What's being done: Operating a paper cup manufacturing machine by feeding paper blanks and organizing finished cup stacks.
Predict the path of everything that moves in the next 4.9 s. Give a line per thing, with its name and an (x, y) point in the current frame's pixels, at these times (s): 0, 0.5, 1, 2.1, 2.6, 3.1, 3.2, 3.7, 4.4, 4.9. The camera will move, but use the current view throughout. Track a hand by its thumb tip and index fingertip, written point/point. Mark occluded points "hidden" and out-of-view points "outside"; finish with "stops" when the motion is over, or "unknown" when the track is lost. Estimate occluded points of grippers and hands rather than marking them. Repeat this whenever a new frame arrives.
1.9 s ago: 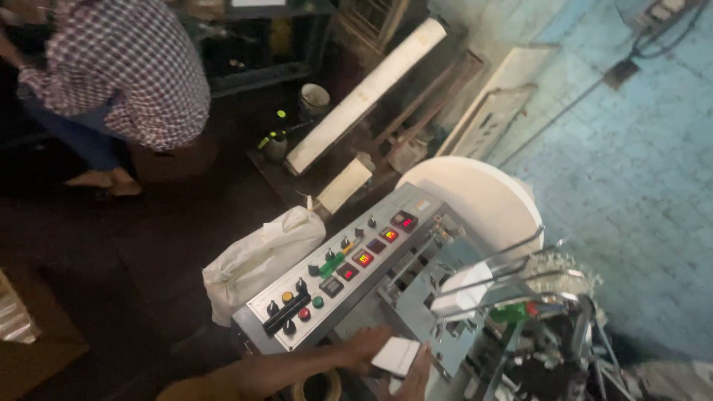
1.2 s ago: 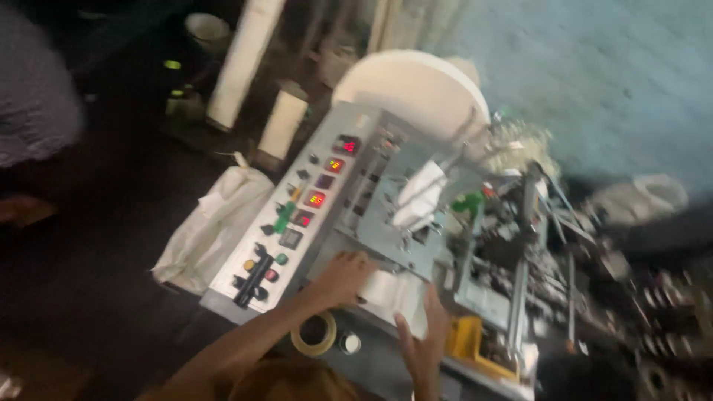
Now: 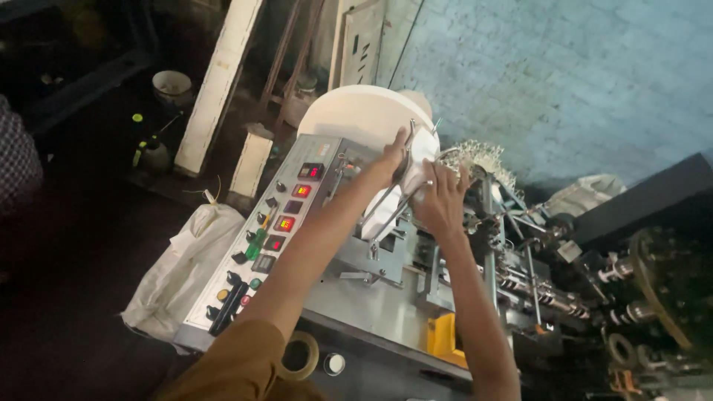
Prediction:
stack of white paper blanks: (421, 158) (389, 186) (378, 186) (409, 186) stops
left hand: (402, 128)/(413, 149) (378, 151)/(381, 168) (367, 151)/(369, 157) (401, 217)/(397, 199) (391, 309)/(384, 310) outside outside outside outside outside
right hand: (415, 193)/(429, 163) (413, 227)/(431, 209) (390, 231)/(395, 221) (396, 311)/(400, 304) (411, 322)/(414, 315) (406, 306)/(407, 302) (407, 306)/(409, 301) stops

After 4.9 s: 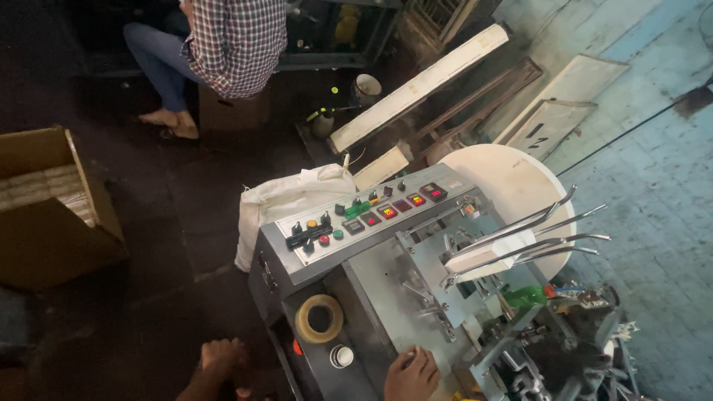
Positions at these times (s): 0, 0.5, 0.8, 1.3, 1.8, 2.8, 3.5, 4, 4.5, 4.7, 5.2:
left hand: (245, 365)/(233, 353) (243, 359)/(234, 350) (246, 354)/(238, 347) (245, 352)/(242, 336) (243, 353)/(236, 347) (247, 361)/(241, 360) (238, 400)/(232, 395) outside outside outside outside
right hand: (416, 350)/(420, 348) (413, 348)/(419, 344) (418, 351)/(422, 347) (416, 352)/(421, 349) (414, 348)/(420, 345) (420, 350)/(425, 346) (359, 386)/(365, 381) outside outside outside outside

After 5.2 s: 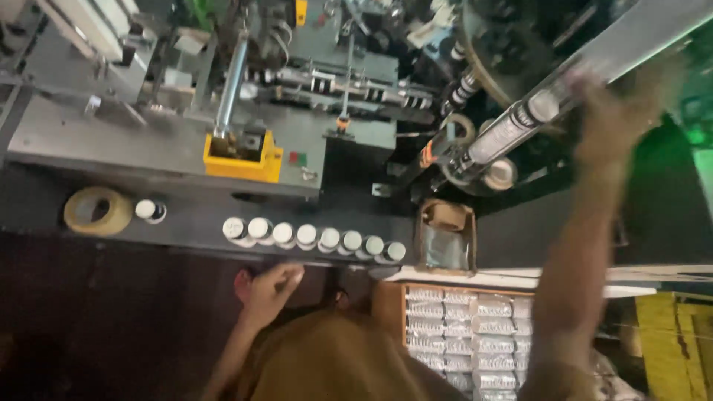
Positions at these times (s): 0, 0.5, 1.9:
long stack of nested paper cups: (635, 39) (370, 252) (408, 292)
left hand: (300, 277)/(302, 267) (328, 233)/(324, 196) (405, 310)/(412, 281)
right hand: (565, 97)/(628, 59) (415, 280)/(417, 235) (409, 266)/(431, 243)

